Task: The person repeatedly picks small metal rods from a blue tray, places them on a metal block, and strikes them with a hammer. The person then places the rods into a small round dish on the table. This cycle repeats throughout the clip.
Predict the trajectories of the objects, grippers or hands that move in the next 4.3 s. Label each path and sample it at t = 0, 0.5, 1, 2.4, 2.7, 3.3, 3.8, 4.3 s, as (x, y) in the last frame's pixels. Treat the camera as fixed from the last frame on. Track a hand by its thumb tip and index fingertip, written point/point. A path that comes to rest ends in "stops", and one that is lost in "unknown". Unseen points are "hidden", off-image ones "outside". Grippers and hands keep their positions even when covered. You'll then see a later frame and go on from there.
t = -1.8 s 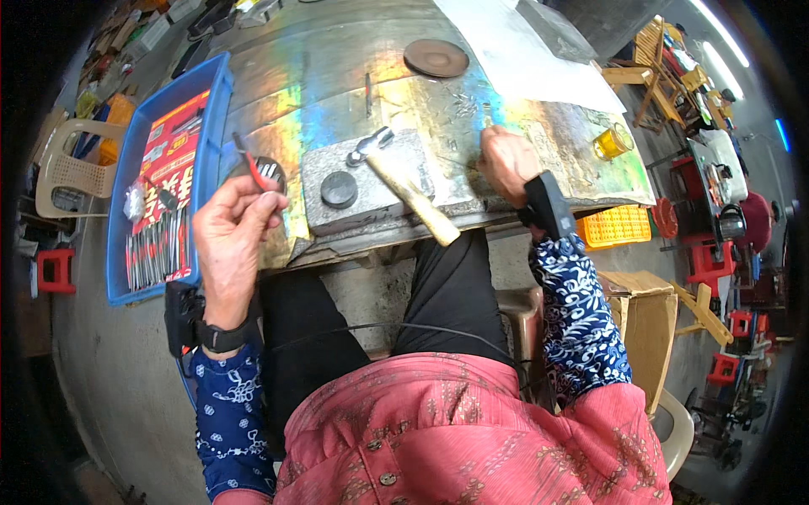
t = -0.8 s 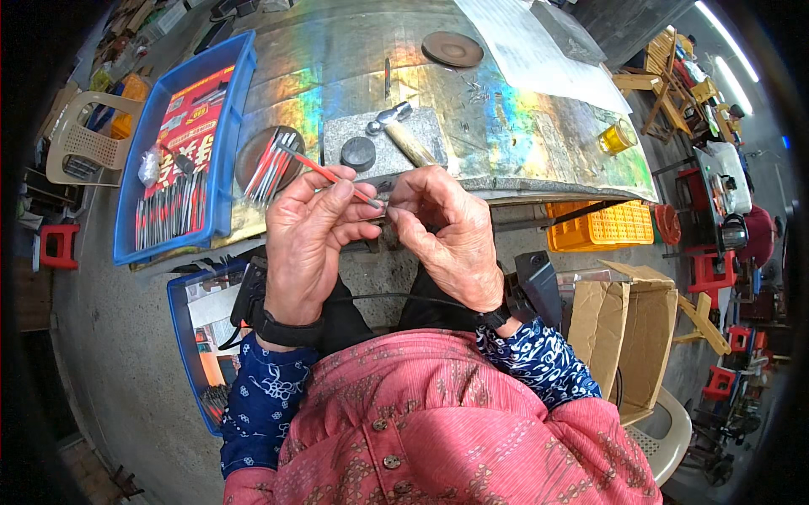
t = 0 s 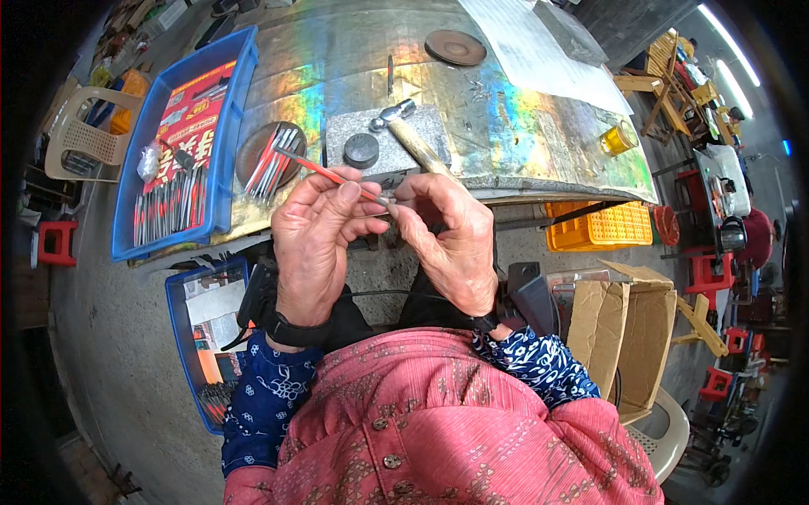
ball-peen hammer with wooden handle: (411, 139) (411, 139) (407, 137) (432, 89) (410, 89) (430, 47) (428, 90) (436, 131)
red and black metal rod: (334, 177) (327, 171) (316, 120) (367, 125) (369, 127) (369, 126) (367, 125) (277, 135)
left hand: (345, 184)/(353, 171) (345, 178)/(351, 168) (335, 132)/(337, 124) (363, 140)/(361, 128) (365, 141)/(363, 128) (364, 143)/(363, 129) (363, 140)/(361, 128) (293, 147)/(293, 133)
right hand: (399, 206)/(406, 194) (389, 204)/(397, 195) (443, 176)/(446, 156) (487, 154)/(498, 117) (487, 157)/(494, 113) (508, 137)/(517, 81) (483, 149)/(482, 117) (469, 170)/(472, 137)

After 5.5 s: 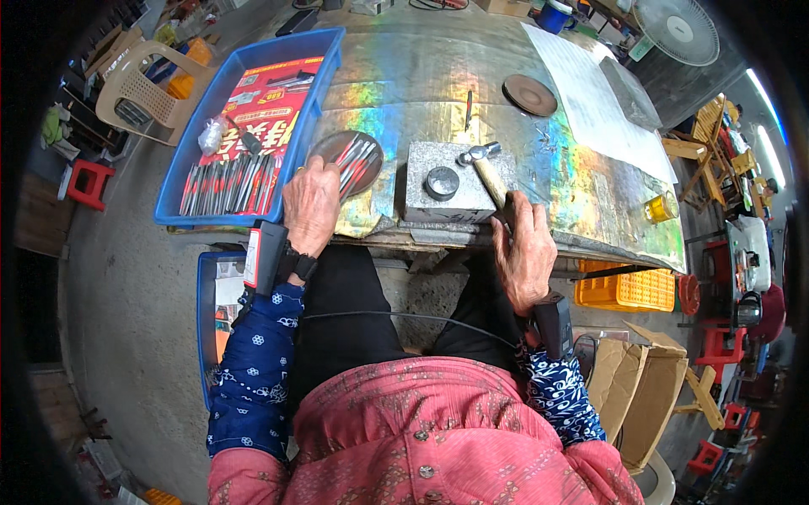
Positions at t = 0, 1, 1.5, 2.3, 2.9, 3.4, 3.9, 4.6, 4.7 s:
ball-peen hammer with wooden handle: (490, 181) (489, 180) (488, 180) (491, 180) (493, 178) (500, 174) (508, 166) (512, 160) (512, 157)
bunch of red and black metal rods: (354, 164) (362, 151) (362, 146) (340, 122) (335, 121) (173, 188) (177, 342) (196, 395) (195, 395)
left hand: (328, 177)/(327, 178) (352, 176)/(343, 157) (342, 161)/(340, 150) (359, 123)/(344, 117) (369, 117)/(352, 118) (241, 146)/(230, 148) (190, 322)/(184, 334) (203, 377)/(202, 387) (203, 376)/(201, 387)
right hand: (498, 221)/(515, 190) (496, 223)/(515, 191) (495, 223)/(514, 190) (499, 222)/(515, 190) (502, 220)/(517, 189) (510, 215)/(525, 183) (519, 201)/(527, 175) (525, 190)/(535, 165) (526, 189)/(535, 164)

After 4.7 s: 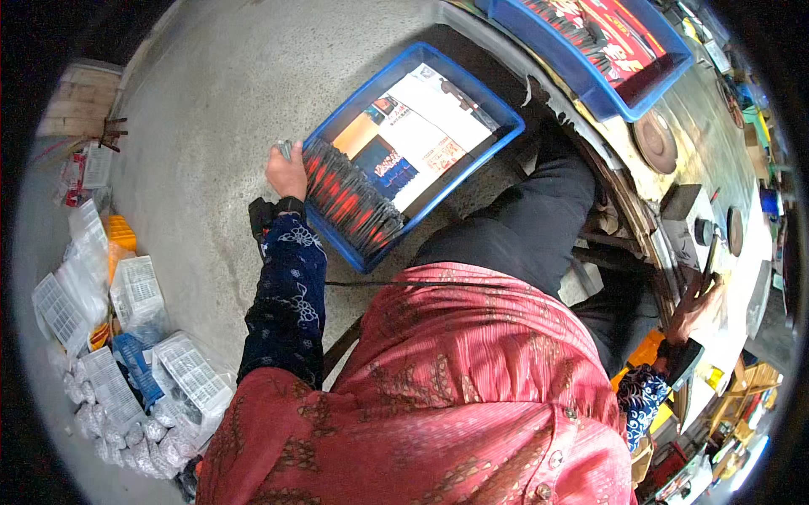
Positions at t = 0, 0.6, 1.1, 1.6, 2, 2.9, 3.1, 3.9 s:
bunch of red and black metal rods: (286, 150) (315, 152) (326, 160) (324, 160) (326, 159) hidden hidden hidden
left hand: (301, 142)/(286, 150) (326, 147)/(306, 145) (343, 162)/(321, 153) (339, 166)/(314, 151) (343, 168)/(310, 150) (334, 165)/(306, 147) (358, 123)/(332, 98) (590, 78)/(583, 69)

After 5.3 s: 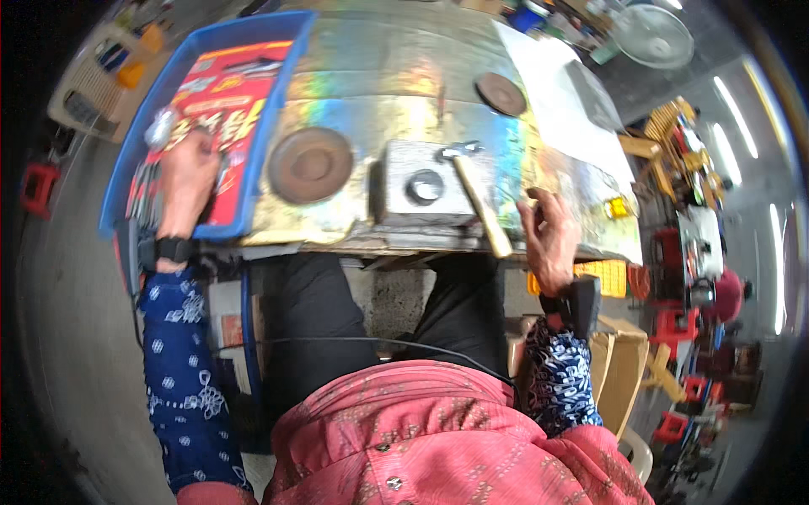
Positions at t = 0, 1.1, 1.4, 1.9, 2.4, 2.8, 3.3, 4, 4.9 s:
ball-peen hammer with wooden handle: (478, 196) (478, 196) (478, 196) (478, 196) (478, 196) (478, 196) (478, 196) (478, 196) (465, 179)
red and black metal rod: hidden (198, 135) (189, 126) (298, 140) (390, 211) (396, 222) (391, 222) (381, 217) (401, 144)
left hand: (212, 152)/(208, 146) (200, 154)/(195, 150) (196, 141)/(196, 139) (308, 158)/(309, 146) (406, 222)/(403, 205) (406, 228)/(403, 214) (410, 235)/(405, 214) (404, 230)/(404, 218) (415, 164)/(415, 156)
right hand: (523, 207)/(532, 195) (510, 171)/(512, 171) (521, 180)/(530, 176) (522, 210)/(519, 199) (460, 266)/(461, 244) (458, 270)/(463, 250) (455, 272)/(457, 252) (437, 259)/(447, 253) (478, 226)/(491, 199)

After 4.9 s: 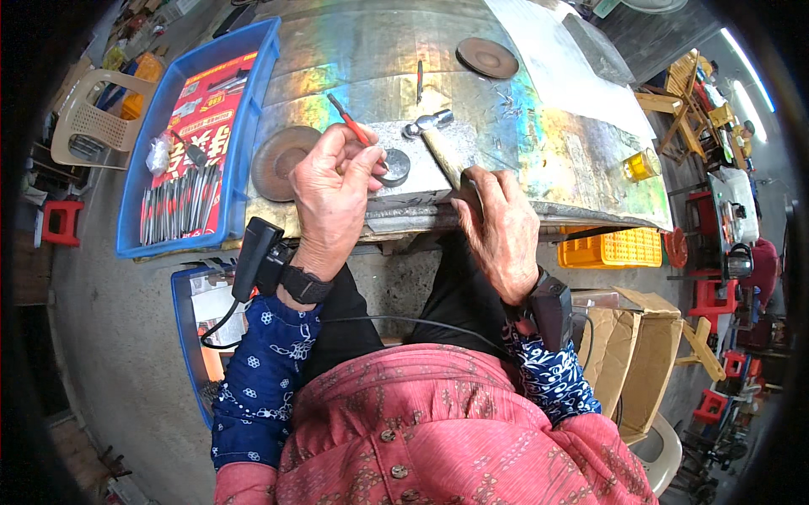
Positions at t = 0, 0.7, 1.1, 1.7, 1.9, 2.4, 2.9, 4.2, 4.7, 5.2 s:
ball-peen hammer with wooden handle: (441, 153) (442, 151) (480, 122) (603, 80) (457, 128) (598, 91) (482, 140) (443, 155) (443, 157) (449, 158)
red and black metal rod: (358, 130) (381, 140) (392, 143) (399, 144) (397, 143) (400, 144) (357, 120) hidden (287, 167) (287, 167)
left hand: (377, 147)/(376, 139) (387, 153)/(386, 146) (393, 158)/(388, 148) (395, 160)/(393, 147) (395, 160)/(392, 145) (396, 158)/(392, 145) (373, 138)/(377, 131) (282, 165)/(282, 166) (212, 191)/(204, 190) (212, 203)/(203, 198)
right hand: (463, 200)/(472, 170) (460, 202)/(471, 172) (512, 176)/(519, 154) (608, 211)/(633, 156) (530, 201)/(531, 155) (598, 185)/(615, 113) (523, 187)/(525, 162) (473, 200)/(480, 163) (474, 196)/(483, 163) (473, 194)/(488, 168)

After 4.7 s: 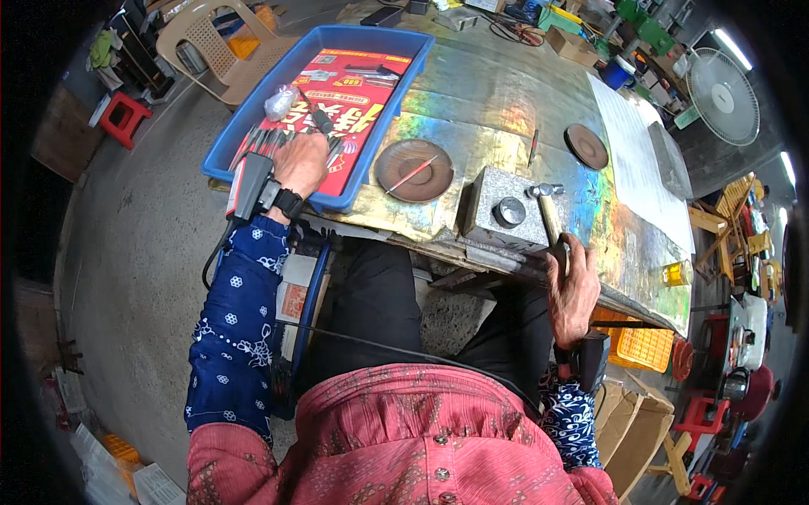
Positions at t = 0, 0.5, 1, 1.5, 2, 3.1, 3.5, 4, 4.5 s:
red and black metal rod: hidden hidden hidden (306, 107) (367, 110) (485, 220) (493, 226) (486, 227) (482, 223)
left hand: (321, 160)/(314, 155) (311, 171)/(305, 162) (307, 160)/(305, 161) (305, 144)/(305, 141) (366, 132)/(373, 120) (495, 236)/(499, 228) (497, 233)/(502, 227) (490, 234)/(498, 228) (498, 236)/(496, 231)
right hand: (553, 257)/(568, 234) (555, 255)/(571, 238) (596, 246)/(597, 242) (585, 236)/(589, 237) (588, 231)/(591, 232) (533, 274)/(528, 269) (531, 274)/(531, 269) (527, 272)/(527, 269) (521, 266)/(521, 267)

